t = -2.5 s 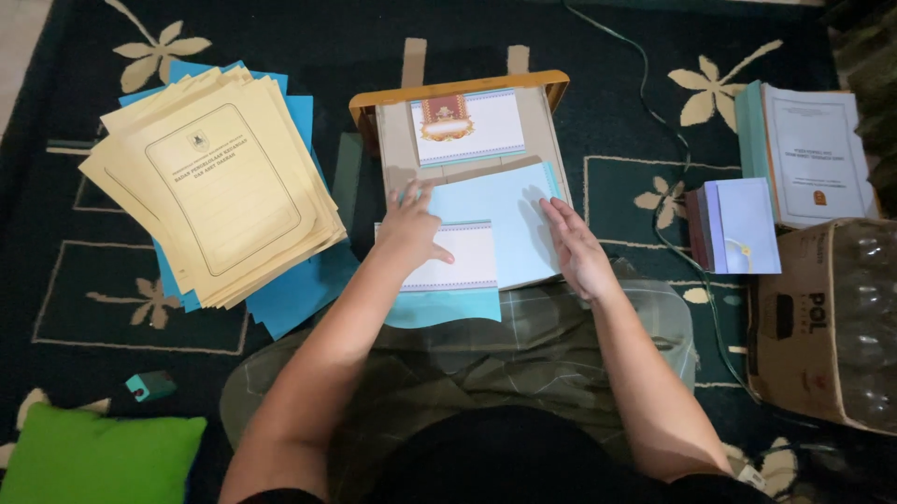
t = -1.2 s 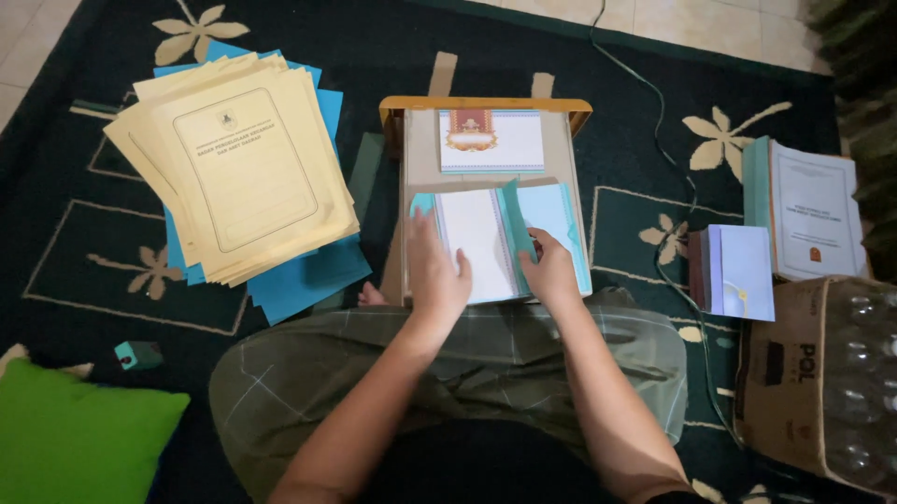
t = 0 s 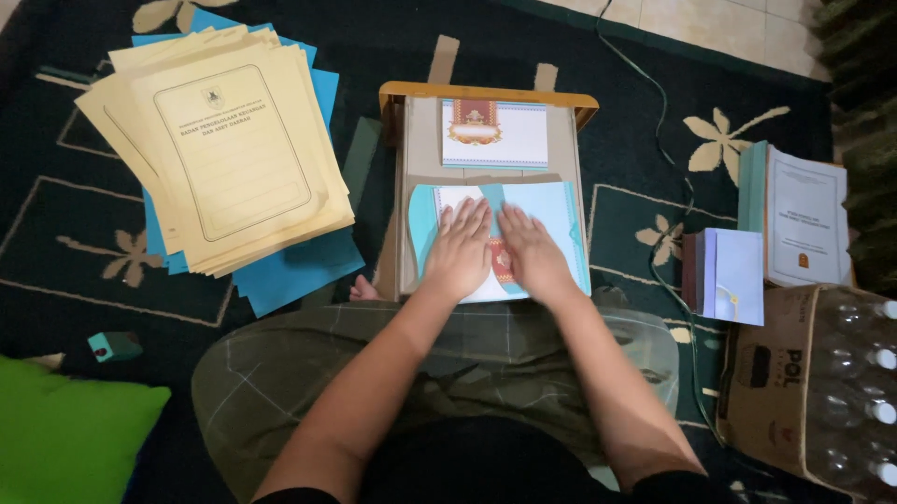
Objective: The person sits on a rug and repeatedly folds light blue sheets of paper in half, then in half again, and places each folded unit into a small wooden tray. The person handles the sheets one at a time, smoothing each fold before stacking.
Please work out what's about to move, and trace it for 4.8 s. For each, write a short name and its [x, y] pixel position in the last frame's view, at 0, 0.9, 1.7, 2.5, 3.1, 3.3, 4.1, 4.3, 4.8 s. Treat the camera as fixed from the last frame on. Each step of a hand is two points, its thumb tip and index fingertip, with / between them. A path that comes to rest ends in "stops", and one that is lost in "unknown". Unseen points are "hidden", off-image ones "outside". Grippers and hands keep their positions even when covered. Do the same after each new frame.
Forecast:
light blue invitation card with ornate print: [479, 244] [490, 242] [491, 242] [470, 240] [470, 238] [474, 240] [518, 265] [504, 223] [522, 123]
left hand: [485, 246]/[489, 210] [490, 252]/[514, 252] [488, 244]/[498, 239] [485, 237]/[479, 202] [480, 232]/[478, 198] [483, 232]/[480, 199] [472, 268]/[481, 249] [464, 214]/[451, 199] [488, 174]/[466, 142]
right hand: [513, 249]/[498, 212] [544, 260]/[547, 243] [541, 264]/[526, 257] [507, 266]/[501, 254] [505, 254]/[496, 220] [523, 280]/[510, 252] [557, 256]/[571, 212] [549, 250]/[543, 240] [557, 154]/[574, 139]

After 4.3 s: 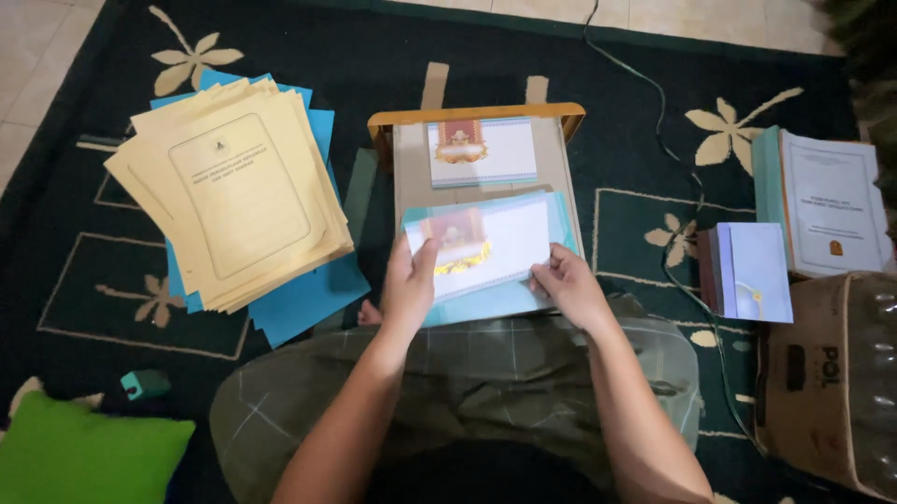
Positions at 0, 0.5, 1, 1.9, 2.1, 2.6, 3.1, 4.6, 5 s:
light blue invitation card with ornate print: [479, 246] [497, 150] [488, 157] [480, 151] stops
light blue invitation card with ornate print: [491, 298] [491, 298] [491, 298] [491, 298] [491, 298] [481, 270] [465, 277] [435, 277] [443, 274]
left hand: [439, 242]/[430, 228] [472, 198]/[448, 170] [465, 197]/[442, 173] [492, 240]/[492, 224] [495, 266]/[492, 239] [490, 264]/[487, 239] [493, 257]/[497, 251] [464, 254]/[463, 223] [462, 251]/[461, 221]
right hand: [534, 267]/[528, 258] [536, 172]/[552, 155] [513, 193]/[530, 166] [528, 288]/[544, 257] [529, 289]/[573, 251] [537, 281]/[565, 256] [510, 301]/[506, 270] [492, 286]/[479, 255] [486, 254]/[479, 221]

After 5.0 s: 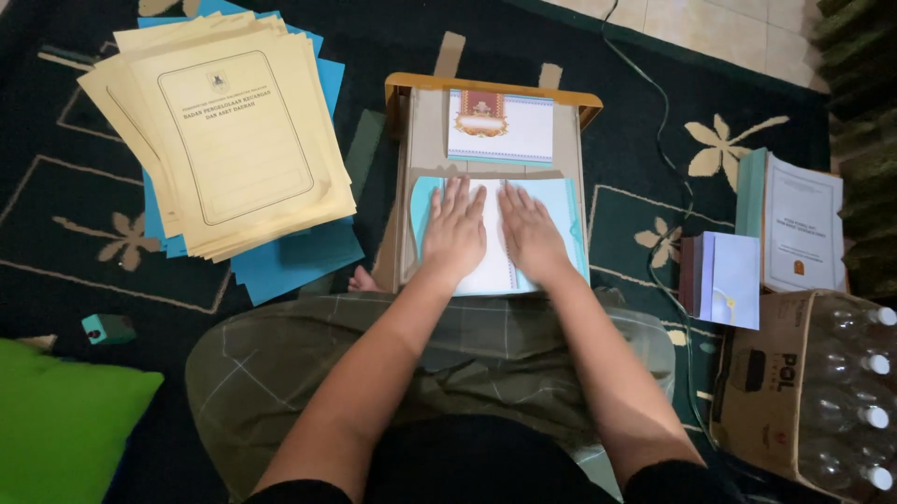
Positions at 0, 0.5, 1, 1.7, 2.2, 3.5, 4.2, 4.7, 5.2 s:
light blue invitation card with ornate print: [468, 235] [469, 233] [475, 244] [457, 260] [516, 223] [469, 236] [466, 236] [478, 233] [480, 234]
left hand: [481, 219]/[482, 189] [496, 232]/[526, 223] [500, 275]/[516, 203] [471, 243]/[450, 178] [461, 208]/[468, 196] [481, 233]/[480, 200] [465, 226]/[475, 209] [492, 238]/[510, 235] [479, 223]/[498, 203]
right hand: [505, 224]/[501, 192] [588, 249]/[576, 232] [576, 252]/[568, 238] [577, 251]/[571, 236] [598, 245]/[582, 233] [501, 244]/[489, 209] [507, 273]/[497, 247] [552, 236]/[541, 234] [512, 271]/[512, 247]

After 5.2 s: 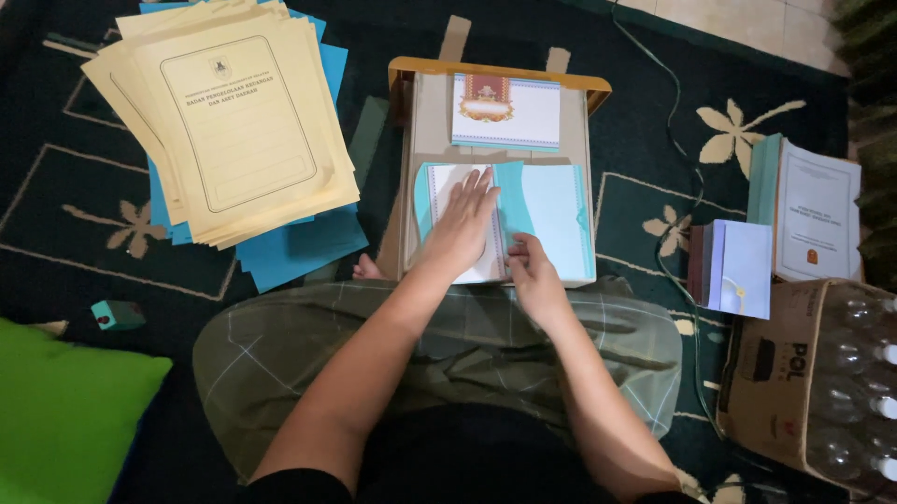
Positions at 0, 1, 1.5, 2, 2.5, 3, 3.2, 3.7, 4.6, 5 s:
light blue invitation card with ornate print: [479, 223] [468, 219] [462, 226] [467, 226] [464, 226] [464, 224] [473, 227] [528, 167] [517, 112] [516, 113]
left hand: [478, 212]/[498, 192] [492, 213]/[490, 215] [478, 219]/[478, 188] [474, 219]/[473, 185] [481, 221]/[485, 194] [498, 284]/[517, 257] [487, 276]/[517, 251] [485, 155]/[458, 133] [486, 155]/[471, 132] [485, 156]/[471, 134]
right hand: [512, 261]/[512, 237] [534, 228]/[523, 218] [496, 260]/[492, 239] [491, 206]/[485, 174] [531, 244]/[516, 226] [570, 228]/[556, 206] [570, 226]/[559, 205] [572, 203]/[572, 196] [541, 156]/[556, 137] [541, 157]/[553, 143]

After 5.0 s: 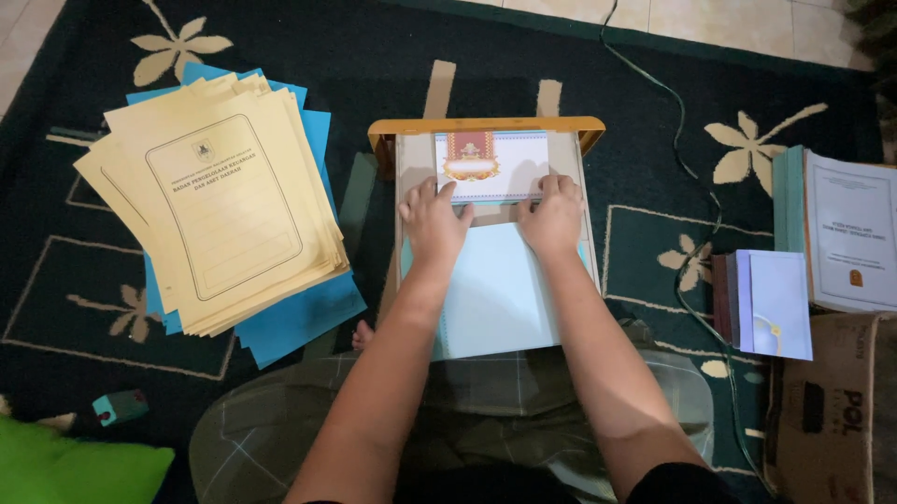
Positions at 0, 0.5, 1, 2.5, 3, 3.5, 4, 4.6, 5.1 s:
light blue invitation card with ornate print: [491, 287] [491, 287] [491, 287] [460, 320] [469, 298] [446, 310] [453, 296] [452, 296] [456, 312]
left hand: [469, 208]/[453, 186] [470, 209]/[449, 184] [505, 287]/[504, 258] [508, 287]/[505, 275] [496, 286]/[488, 258] [483, 267]/[484, 234] [476, 268]/[476, 233] [483, 267]/[513, 253] [480, 270]/[487, 257]
right hand: [527, 204]/[540, 188] [545, 274]/[553, 260] [531, 304]/[548, 274] [513, 335]/[500, 306] [538, 343]/[570, 306] [507, 337]/[498, 306] [505, 252]/[491, 218] [572, 287]/[563, 269] [579, 286]/[567, 270]

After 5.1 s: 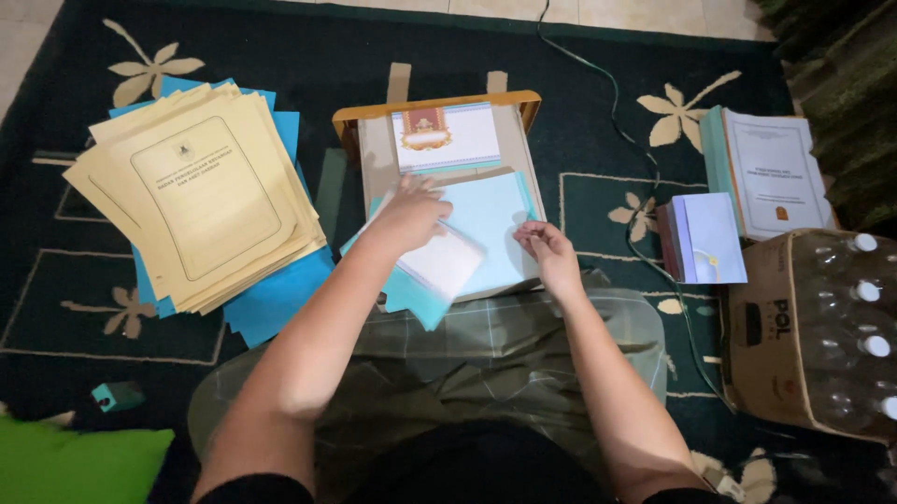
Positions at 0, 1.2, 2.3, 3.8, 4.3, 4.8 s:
light blue invitation card with ornate print: [421, 260] [432, 247] [438, 246] stops
left hand: [444, 235]/[450, 223] [445, 237]/[439, 205] [442, 246]/[449, 231] [434, 245]/[460, 222] stops
right hand: [534, 237]/[522, 225] [475, 280]/[460, 260] [529, 223]/[511, 212] [483, 264]/[483, 251] [478, 274]/[489, 275] [475, 289]/[483, 273]

